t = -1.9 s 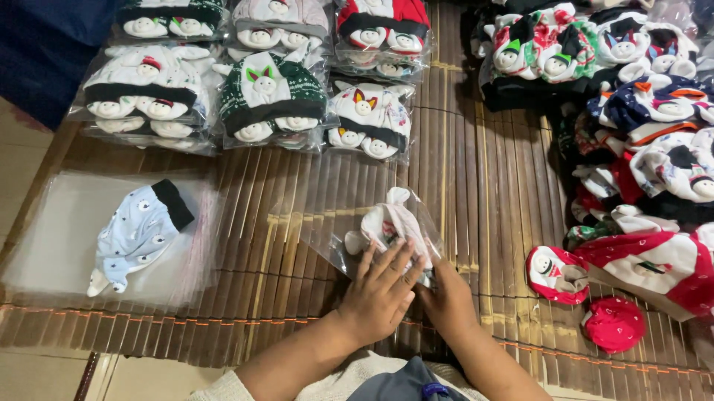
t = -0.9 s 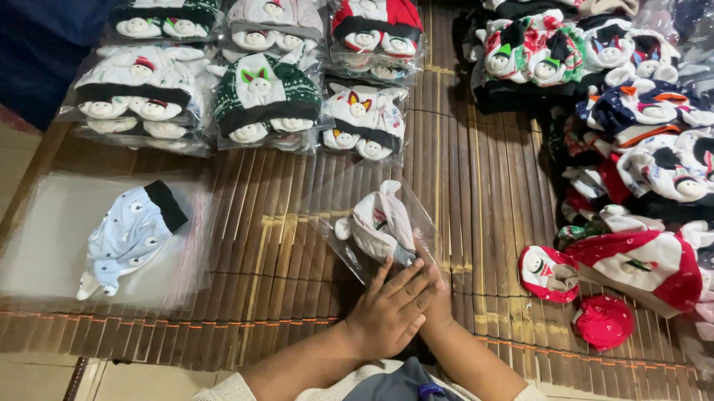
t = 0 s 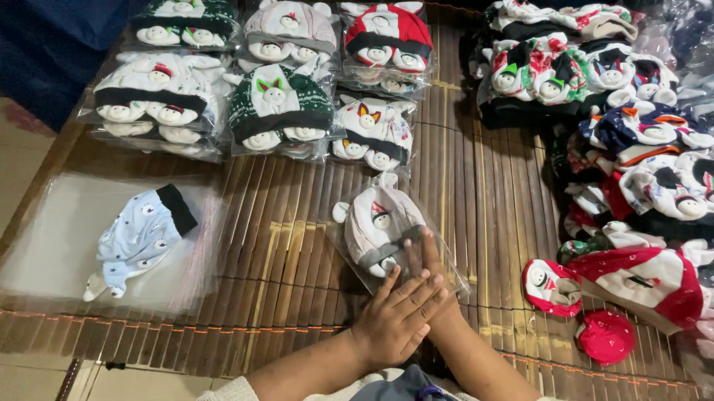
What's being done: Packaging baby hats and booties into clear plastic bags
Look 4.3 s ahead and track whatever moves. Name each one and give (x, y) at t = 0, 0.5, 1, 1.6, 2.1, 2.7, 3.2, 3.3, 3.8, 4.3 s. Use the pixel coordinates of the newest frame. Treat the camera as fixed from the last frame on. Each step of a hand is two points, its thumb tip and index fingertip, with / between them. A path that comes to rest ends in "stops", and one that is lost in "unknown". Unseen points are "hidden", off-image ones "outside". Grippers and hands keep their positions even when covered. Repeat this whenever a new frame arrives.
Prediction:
pale pink baby hat and booties set: (382, 224) (381, 223) (381, 224) (380, 224) (384, 233) (386, 237) (386, 242) (386, 240) (385, 233) (382, 233)
clear plastic bag: (393, 237) (394, 238) (395, 241) (397, 248) (391, 257) (388, 266) (388, 267) (387, 266) (386, 257) (381, 262)
left hand: (426, 326)/(443, 292) (426, 330)/(446, 297) (424, 343)/(445, 306) (352, 279)/(333, 251) (331, 269)/(320, 240) (387, 265)/(385, 220) (376, 270)/(375, 227) (377, 271)/(377, 227) (385, 270)/(388, 228) (381, 243)/(380, 204)
right hand: (400, 266)/(406, 243) (375, 280)/(371, 246) (412, 303)/(396, 269) (454, 247)/(454, 242) (443, 280)/(446, 283) (395, 256)/(395, 223) (419, 264)/(417, 227) (416, 266)/(414, 227) (410, 271)/(405, 230) (383, 237)/(386, 204)

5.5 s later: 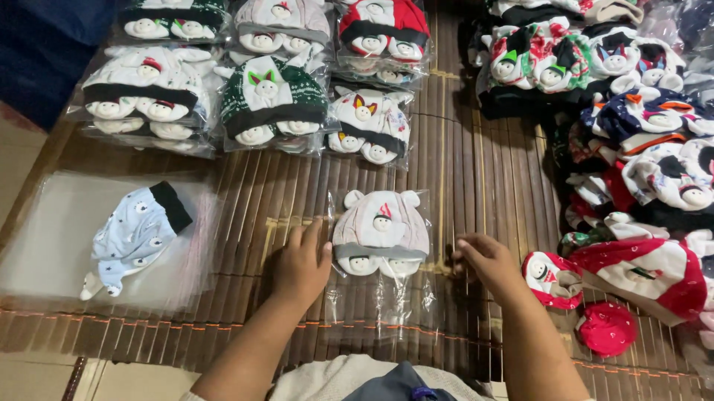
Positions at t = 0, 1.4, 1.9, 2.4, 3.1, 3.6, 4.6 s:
pale pink baby hat and booties set: (380, 232) (383, 231) (383, 229) (390, 229) (391, 231) (391, 228) (396, 233)
clear plastic bag: (382, 258) (383, 256) (383, 248) (390, 233) (391, 231) (391, 228) (396, 233)
left hand: (330, 247)/(322, 219) (332, 281)/(332, 275) (326, 267)/(328, 263) (328, 256)/(330, 254) (335, 273)/(338, 270) (344, 275)/(342, 269) (344, 262)/(344, 261)
right hand: (457, 243)/(457, 239) (437, 282)/(436, 277) (445, 273)/(443, 268) (461, 267)/(460, 260) (441, 279)/(443, 273) (446, 263)/(450, 268) (447, 273)/(452, 273)

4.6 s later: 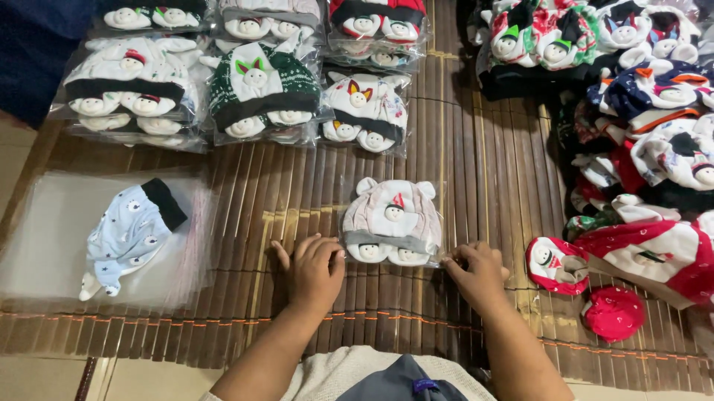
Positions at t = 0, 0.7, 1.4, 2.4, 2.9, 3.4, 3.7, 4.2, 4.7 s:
left hand: (341, 253)/(340, 251) (370, 219)/(369, 195) (383, 222)/(385, 188) (383, 216)/(381, 186) (380, 218)/(382, 186) (383, 218)/(370, 180) (379, 221)/(379, 183) (378, 223)/(377, 181) (353, 199)/(351, 173)
right hand: (445, 260)/(451, 261) (413, 223)/(424, 198) (387, 219)/(390, 190) (384, 214)/(388, 187) (385, 216)/(390, 189) (392, 209)/(400, 182) (384, 214)/(386, 186) (382, 216)/(390, 182) (411, 197)/(403, 172)

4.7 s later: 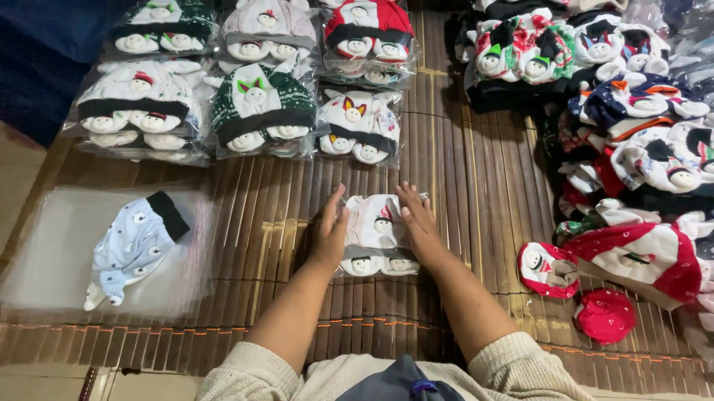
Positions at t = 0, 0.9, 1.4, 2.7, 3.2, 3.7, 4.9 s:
pale pink baby hat and booties set: (380, 234) (380, 240) (380, 262) (404, 185) (366, 116) stops
clear plastic bag: (380, 234) (380, 240) (380, 262) (404, 185) (366, 116) stops
left hand: (347, 212)/(344, 188) (330, 265)/(368, 288) (347, 274)/(350, 258) (309, 224)/(305, 198) (312, 228)/(310, 203) stops
right hand: (403, 209)/(395, 185) (383, 283)/(377, 243) (390, 315)/(377, 271) (438, 206)/(440, 186) (395, 126)/(400, 116) (379, 138)/(406, 100) (391, 244)/(378, 202)

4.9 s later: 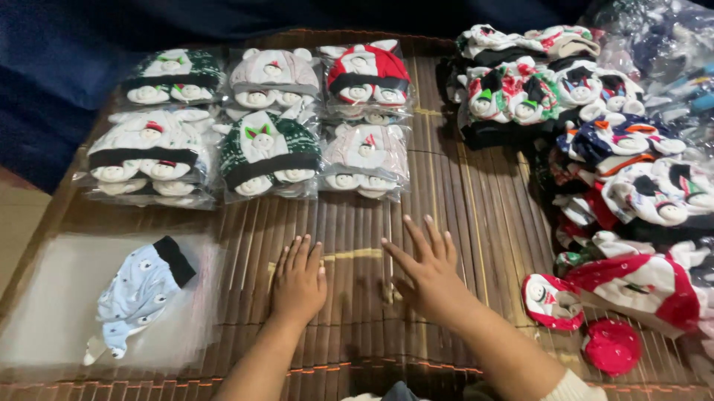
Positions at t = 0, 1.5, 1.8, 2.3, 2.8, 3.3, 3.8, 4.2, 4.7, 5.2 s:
red and white baby hat: (636, 290) (660, 272) (667, 272) (637, 292) (434, 302) (355, 300) (367, 302) stops
red baby bootie: (553, 301) (608, 294) (615, 292) (577, 306) (393, 293) (332, 291) (329, 296) (329, 297) (350, 296) (288, 274)
red baby bootie: (611, 346) (683, 315) (689, 311) (658, 333) (467, 306) (388, 298) (394, 299) (394, 299) (394, 299) (411, 292)
white baby bootie with black opening: hidden hidden hidden hidden (489, 273) (492, 284) (493, 274) (582, 281) (576, 298) (576, 298)
left hand: (320, 271)/(319, 245) (594, 281)/(594, 275) (598, 280)/(603, 273) (561, 290)/(559, 285) (367, 275)/(376, 269) (314, 281)/(313, 277) (310, 286)/(306, 276) (312, 287)/(306, 275) (344, 287)/(331, 280) (292, 284)/(279, 282)
right hand: (398, 283)/(383, 243) (667, 333)/(677, 305) (686, 333)/(684, 305) (641, 336)/(646, 322) (452, 288)/(451, 275) (389, 284)/(400, 264) (473, 298)/(479, 270) (585, 309)/(589, 293) (517, 300)/(525, 275) (408, 324)/(400, 292)

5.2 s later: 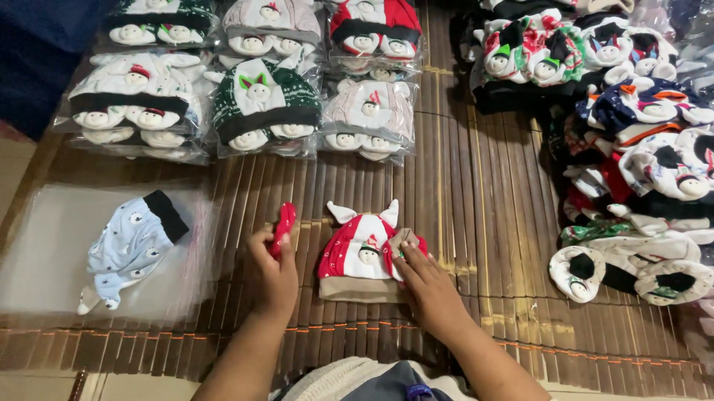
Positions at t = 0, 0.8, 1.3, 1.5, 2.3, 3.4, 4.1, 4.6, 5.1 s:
red and white baby hat: (364, 256) (364, 256) (365, 253) (364, 257) (389, 232) (379, 249) (386, 246) (396, 247) (395, 246)
red baby bootie: (283, 228) (296, 243) stops
red baby bootie: (405, 252) (456, 241) (464, 251) (464, 251) (464, 251) (464, 251) (464, 251) (468, 246) (481, 241)
left hand: (287, 240)/(275, 237) (341, 278)/(343, 251) (349, 281)/(352, 262) (348, 283)/(356, 271) (363, 238)/(367, 227) (376, 280)/(388, 264) (374, 290)/(396, 263) (369, 275)/(378, 259) (391, 257)/(393, 246)
right hand: (402, 288)/(396, 256) (454, 272)/(448, 239) (390, 300)/(391, 263) (408, 292)/(397, 260) (438, 246)/(418, 224) (389, 263)/(387, 233) (431, 282)/(440, 232) (458, 275)/(457, 242) (485, 250)/(482, 228)

